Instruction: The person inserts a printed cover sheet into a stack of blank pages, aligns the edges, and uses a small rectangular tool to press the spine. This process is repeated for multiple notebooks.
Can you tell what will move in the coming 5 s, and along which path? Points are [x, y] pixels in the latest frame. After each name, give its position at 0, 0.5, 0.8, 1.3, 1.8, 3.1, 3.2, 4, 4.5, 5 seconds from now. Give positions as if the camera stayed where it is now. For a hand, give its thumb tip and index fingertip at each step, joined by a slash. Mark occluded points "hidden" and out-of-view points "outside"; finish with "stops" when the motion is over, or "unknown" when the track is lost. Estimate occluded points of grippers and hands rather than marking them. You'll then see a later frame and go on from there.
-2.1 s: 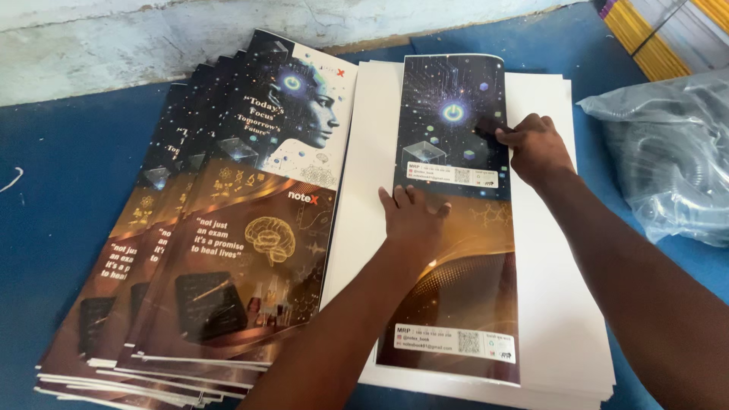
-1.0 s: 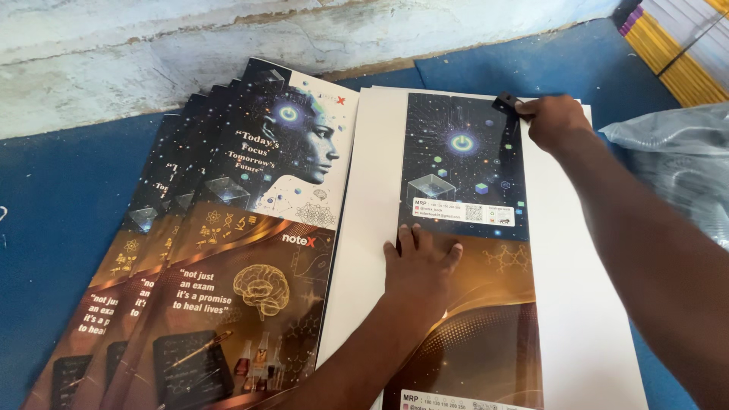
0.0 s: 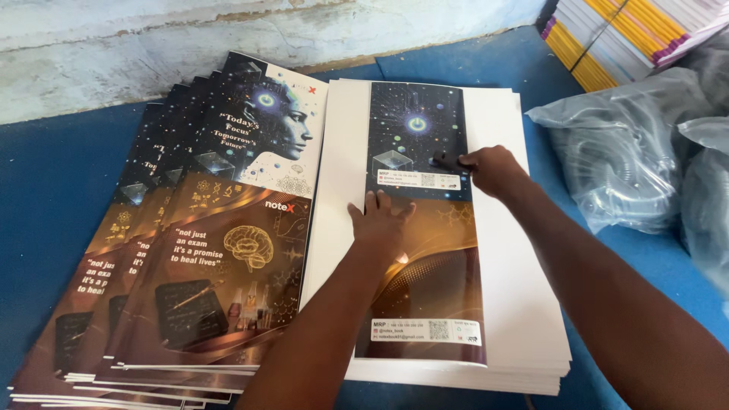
folded printed cover sheet: [420, 207] [420, 207] [420, 204] [421, 201] [420, 201] [423, 211] [422, 210] [421, 214] [423, 218] [430, 220]
small dark rectangular pressing tool: [453, 162] [455, 206] [458, 208] [456, 221] [458, 275] [477, 382] [480, 382] [590, 275] [612, 313] [612, 313]
left hand: [405, 264]/[413, 202] [405, 263]/[412, 202] [408, 257]/[411, 200] [407, 250]/[410, 195] [405, 252]/[408, 196] [399, 253]/[408, 198] [400, 254]/[406, 199] [402, 264]/[409, 212] [400, 262]/[395, 225] [457, 259]/[425, 245]
right hand: [472, 168]/[460, 161] [466, 206]/[459, 196] [480, 207]/[462, 197] [483, 222]/[461, 210] [484, 272]/[462, 257] [494, 364]/[467, 346] [496, 359]/[471, 341] [572, 279]/[584, 259] [491, 277]/[502, 259] [486, 281]/[478, 260]

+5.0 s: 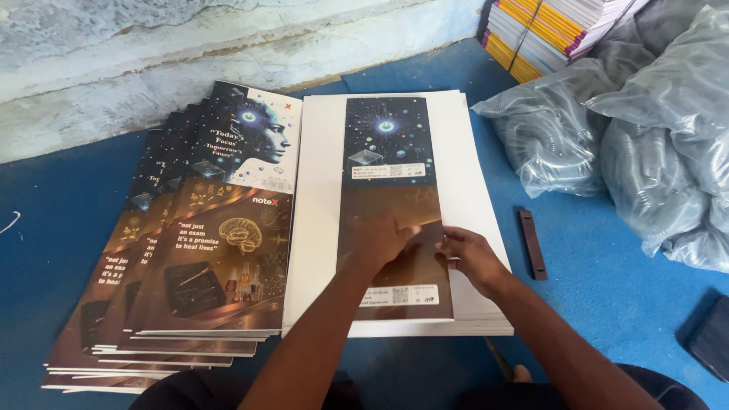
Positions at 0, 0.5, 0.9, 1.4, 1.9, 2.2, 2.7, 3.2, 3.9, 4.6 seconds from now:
folded printed cover sheet: [391, 199] [375, 191] [350, 143] [254, 181] [228, 201] stops
folded printed cover sheet: [461, 199] [461, 199] [461, 199] [461, 199] [461, 199] [374, 200] [377, 199] [391, 196] [406, 204] [426, 201]
left hand: [417, 230]/[392, 224] [422, 211]/[392, 190] [359, 181]/[357, 148] [233, 177]/[236, 151] [188, 205]/[195, 187] [195, 225]/[177, 196] [259, 211]/[246, 183] [300, 207]/[296, 218] [317, 225]/[311, 224] [352, 223]/[345, 223]
right hand: [441, 245]/[437, 231] [450, 244]/[414, 218] [440, 245]/[424, 225] [434, 253]/[440, 229] [460, 253]/[496, 237] [458, 254]/[497, 237] [480, 234]/[500, 221] [505, 223]/[508, 212] [517, 220]/[518, 205] [500, 193]/[499, 176]

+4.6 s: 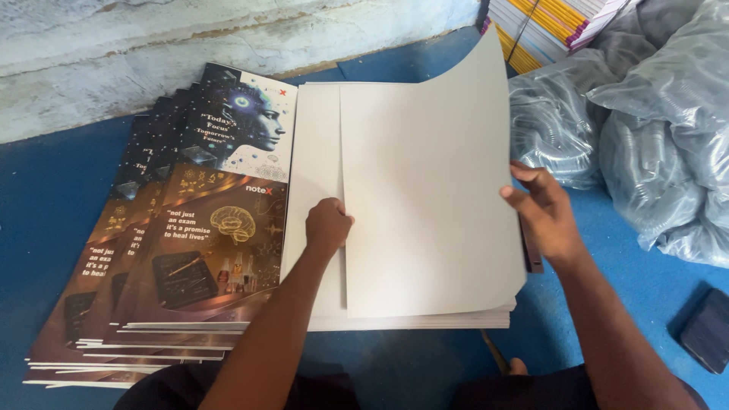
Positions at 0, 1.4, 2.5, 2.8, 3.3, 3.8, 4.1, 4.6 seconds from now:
folded printed cover sheet: [431, 196] [410, 178] [402, 187] [398, 189] stops
left hand: [352, 217]/[345, 218] [382, 199]/[369, 211] [369, 204]/[351, 200] [363, 203]/[349, 200] stops
right hand: [505, 189]/[505, 171] [385, 237]/[375, 213] [413, 183]/[435, 152] [410, 186]/[432, 153] [407, 187]/[430, 156] stops

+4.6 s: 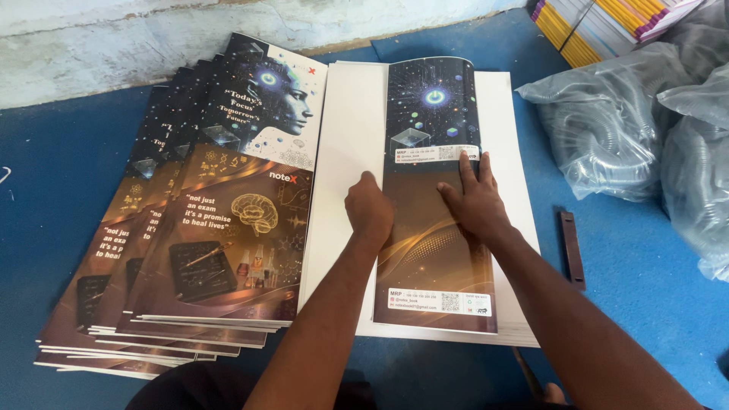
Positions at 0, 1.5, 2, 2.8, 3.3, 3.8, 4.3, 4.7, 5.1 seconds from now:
small dark rectangular pressing tool: [572, 249] [572, 249] [583, 242] [507, 191] [467, 202] [459, 161] [452, 108] [445, 79] [444, 58]
left hand: [392, 201]/[377, 192] [410, 230]/[410, 174] [408, 230]/[408, 175] [409, 230]/[409, 175] [408, 230]/[408, 176] [408, 231]/[408, 173] [412, 228]/[409, 171] stops
right hand: [439, 186]/[466, 153] [505, 195]/[512, 178] [567, 238]/[577, 214] [499, 215]/[493, 188] [483, 221]/[453, 206] [485, 186]/[457, 174] [480, 136]/[460, 129] [476, 111]/[458, 104] [466, 96]/[458, 85]

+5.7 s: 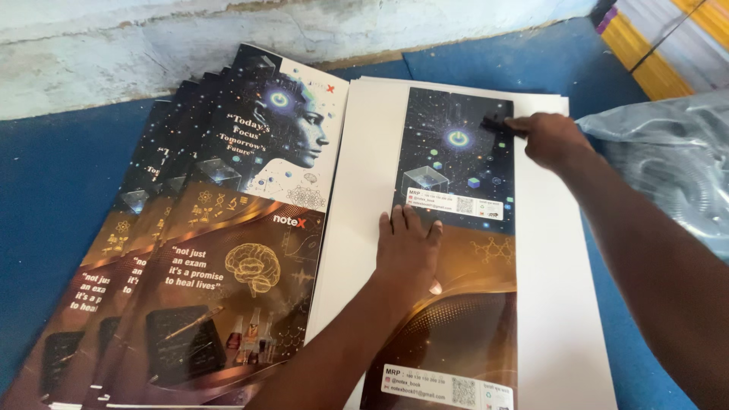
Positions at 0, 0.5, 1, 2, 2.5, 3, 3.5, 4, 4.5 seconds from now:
folded printed cover sheet: [452, 237] [459, 225] [462, 218] [467, 223] [467, 226] [471, 225] [453, 232] stops
small dark rectangular pressing tool: [505, 125] [522, 201] [538, 297] outside outside outside outside outside outside
left hand: [437, 289]/[435, 220] [445, 273]/[444, 206] [447, 270]/[444, 202] [447, 268]/[444, 200] [444, 266]/[443, 198] [444, 253]/[441, 209] [434, 269]/[428, 222] [430, 270]/[432, 241] [430, 276]/[431, 238]
right hand: [538, 138]/[509, 121] [541, 185]/[508, 165] [540, 243]/[504, 221] [538, 349]/[499, 321] outside/[499, 382] outside/[520, 383] [647, 355]/[643, 322] [632, 333]/[631, 310] [521, 326]/[539, 293]

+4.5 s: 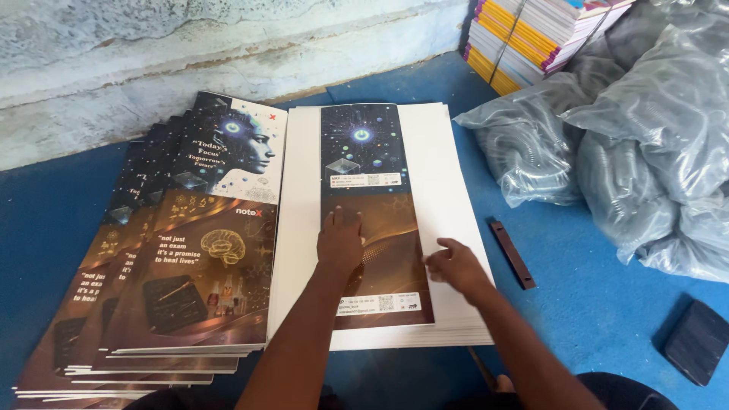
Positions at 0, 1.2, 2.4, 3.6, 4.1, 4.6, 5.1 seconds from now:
folded printed cover sheet: [371, 206] [348, 190] [212, 216] stops
white-backed printed cover sheet: [441, 205] [441, 205] [441, 205] [370, 214] [380, 213] [391, 214] [390, 218]
left hand: [363, 240]/[360, 213] [375, 197]/[361, 181] [176, 218]/[157, 179] [266, 225]/[261, 208] [296, 237]/[289, 232] [314, 240]/[307, 222] [324, 237]/[322, 222]
right hand: [425, 256]/[440, 237] [411, 260]/[410, 234] [443, 259]/[459, 232] [479, 237]/[483, 235] [490, 237]/[492, 235] [500, 214]/[491, 208] [458, 217]/[471, 200]

